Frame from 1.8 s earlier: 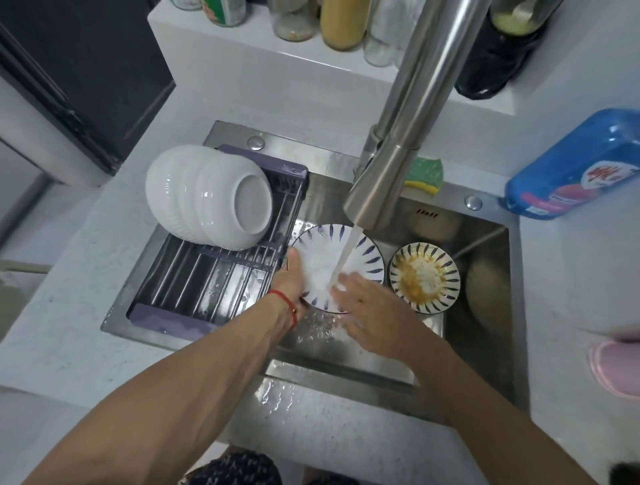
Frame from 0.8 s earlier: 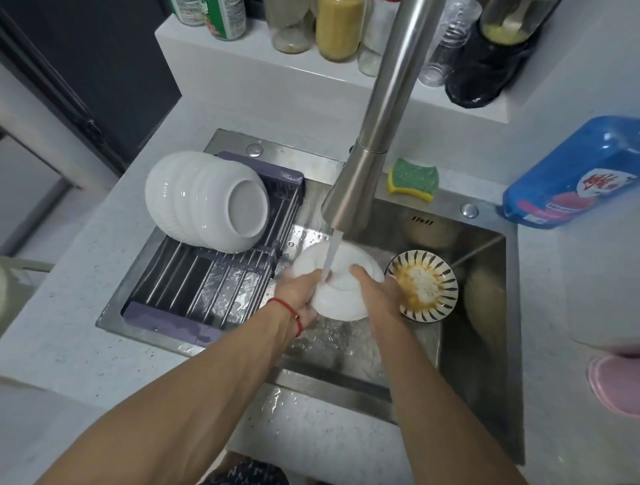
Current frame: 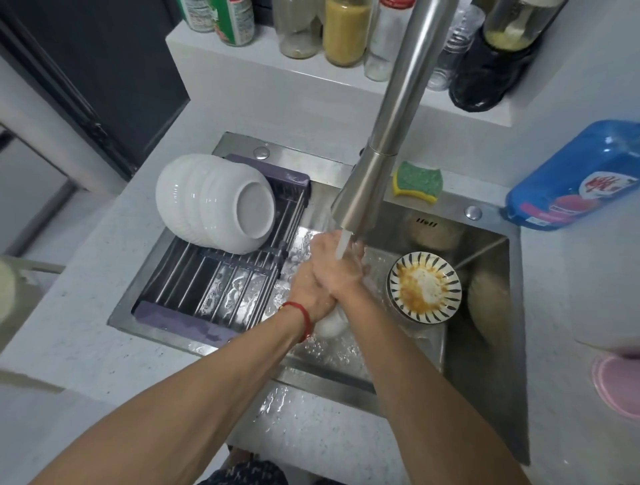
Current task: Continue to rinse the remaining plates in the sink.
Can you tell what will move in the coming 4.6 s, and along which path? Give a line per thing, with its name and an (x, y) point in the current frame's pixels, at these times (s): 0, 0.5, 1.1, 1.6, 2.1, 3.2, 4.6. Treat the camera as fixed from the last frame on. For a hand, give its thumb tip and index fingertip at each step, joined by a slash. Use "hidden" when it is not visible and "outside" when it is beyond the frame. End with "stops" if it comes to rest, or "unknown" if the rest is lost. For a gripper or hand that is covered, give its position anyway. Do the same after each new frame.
white plate with blue-striped rim: (331, 290) (342, 280) (340, 274) (343, 264) (348, 269) (255, 212) (251, 210)
white plate with blue-striped rim: (424, 287) (424, 287) (424, 287) (424, 287) (424, 287) (424, 287) (415, 276)
left hand: (348, 274)/(346, 262) (331, 259)/(321, 254) (301, 250)/(322, 266) (299, 243)/(320, 258) (331, 249)/(309, 245) (271, 199)/(243, 186) (335, 310)/(339, 310)
right hand: (317, 237)/(315, 248) (380, 267)/(366, 270) (330, 288)/(344, 274) (361, 289)/(352, 247) (340, 276)/(350, 268) (369, 284)/(349, 286) (429, 313)/(433, 296)

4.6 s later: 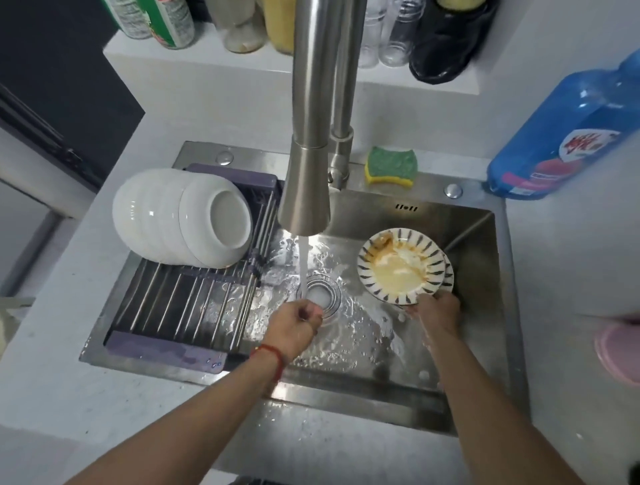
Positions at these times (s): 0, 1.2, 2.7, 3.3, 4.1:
white plate with blue-striped rim: (401, 266) (325, 277) (309, 277) (320, 279) (300, 272)
left hand: (317, 315)/(321, 313) (285, 275)/(309, 280) (270, 272)/(288, 281) (300, 250)/(290, 271) (319, 277)/(308, 264)
right hand: (419, 303)/(423, 284) (288, 290)/(290, 263) (342, 317)/(314, 283) (333, 277)/(333, 272) (298, 241)/(309, 254)

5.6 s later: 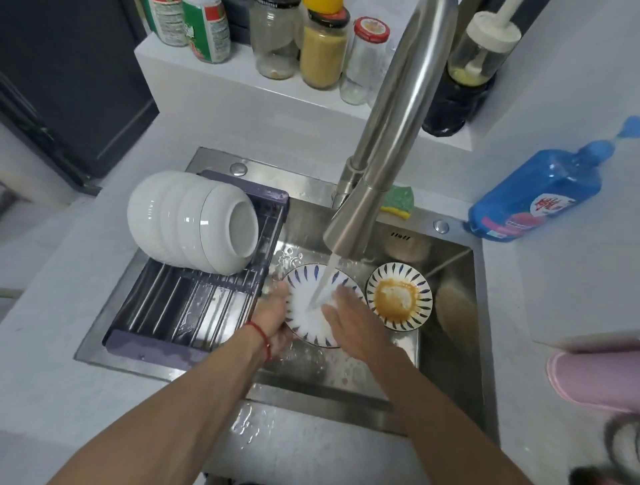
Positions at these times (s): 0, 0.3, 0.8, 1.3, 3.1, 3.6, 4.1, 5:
white plate with blue-striped rim: (323, 305) (325, 291) (326, 294) (329, 296) (316, 303) (320, 296) (235, 228) (241, 231)
left hand: (286, 274)/(302, 295) (280, 273)/(300, 292) (290, 261)/(290, 282) (292, 263)/(293, 285) (321, 297)/(319, 277) (318, 298)/(310, 267) (244, 218)/(222, 200) (310, 335)/(313, 331)
right hand: (327, 304)/(334, 290) (313, 324)/(305, 298) (329, 314)/(322, 286) (316, 307)/(326, 274) (307, 256)/(316, 262) (355, 277)/(343, 286) (314, 309)/(304, 320) (403, 335)/(404, 331)

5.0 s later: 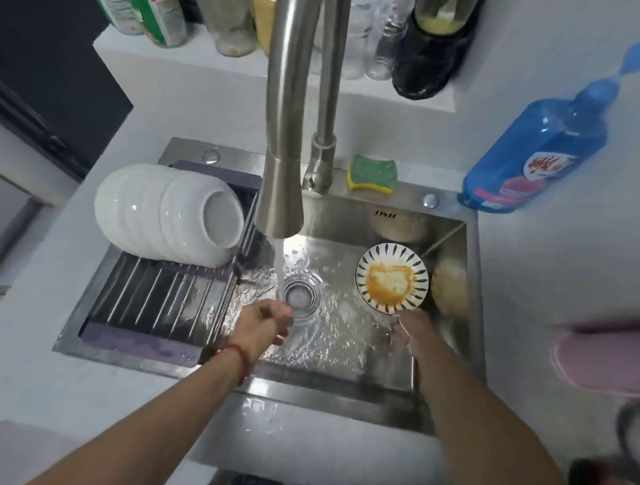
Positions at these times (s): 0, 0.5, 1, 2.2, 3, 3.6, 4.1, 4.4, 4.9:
white plate with blue-striped rim: (392, 278) (395, 276) (311, 287) (307, 287) (302, 279) (306, 285) (282, 282) (284, 274) (296, 287)
left hand: (286, 322)/(288, 318) (294, 331)/(304, 327) (288, 287)/(293, 296) (260, 276)/(286, 276) (256, 251)/(275, 267) (282, 257)/(278, 271) (282, 275)/(263, 274) (284, 268)/(267, 265) (299, 283)/(294, 270)
right hand: (394, 319)/(398, 315) (403, 305)/(405, 304) (340, 313)/(343, 305) (294, 287)/(303, 261) (301, 323)/(293, 291) (329, 271)/(324, 272) (298, 276)/(332, 269) (298, 268)/(325, 259) (287, 242)/(301, 253)

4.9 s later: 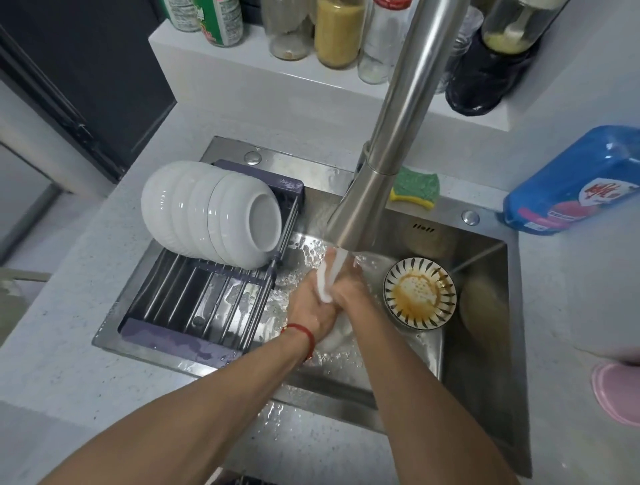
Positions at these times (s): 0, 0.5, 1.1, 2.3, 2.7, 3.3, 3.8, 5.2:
white plate with blue-striped rim: (331, 295) (339, 293) (332, 288) (344, 283) (331, 284) (349, 278) (331, 297) (211, 311)
left hand: (338, 292)/(332, 278) (321, 269)/(307, 269) (290, 275)/(312, 284) (297, 253)/(313, 279) (291, 251)/(302, 275) (335, 267)/(318, 253) (338, 299)/(319, 271) (197, 307)/(193, 293)
right hand: (326, 249)/(335, 260) (376, 282)/(359, 280) (324, 300)/(337, 293) (339, 300)/(342, 269) (342, 327)/(324, 292) (336, 297)/(342, 277) (346, 261)/(351, 271) (318, 299)/(308, 309)

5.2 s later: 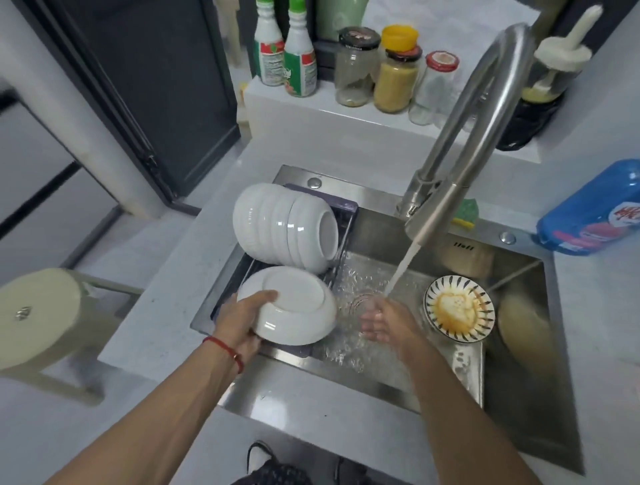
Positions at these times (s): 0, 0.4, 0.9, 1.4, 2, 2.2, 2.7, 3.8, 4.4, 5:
white plate with blue-striped rim: (287, 305) (270, 306) stops
white plate with blue-striped rim: (459, 308) (459, 308) (459, 308) (462, 305) (408, 301) (385, 308) (384, 299) (382, 290) (396, 296) (368, 296)
left hand: (281, 298)/(272, 289) (269, 295)/(240, 294) (399, 329)/(411, 321) (404, 338)/(414, 330) (380, 309)/(372, 306) (354, 283)/(366, 298) (343, 289)/(356, 299) (342, 272)/(357, 284) (380, 285)/(368, 282) (376, 293)/(353, 290)
right hand: (375, 301)/(366, 309) (391, 331)/(384, 335) (459, 334)/(458, 334) (481, 325)/(475, 329) (434, 326)/(429, 322) (416, 332)/(410, 320) (373, 327)/(371, 302) (360, 314)/(349, 296) (401, 301)/(401, 292) (394, 296)/(401, 298)

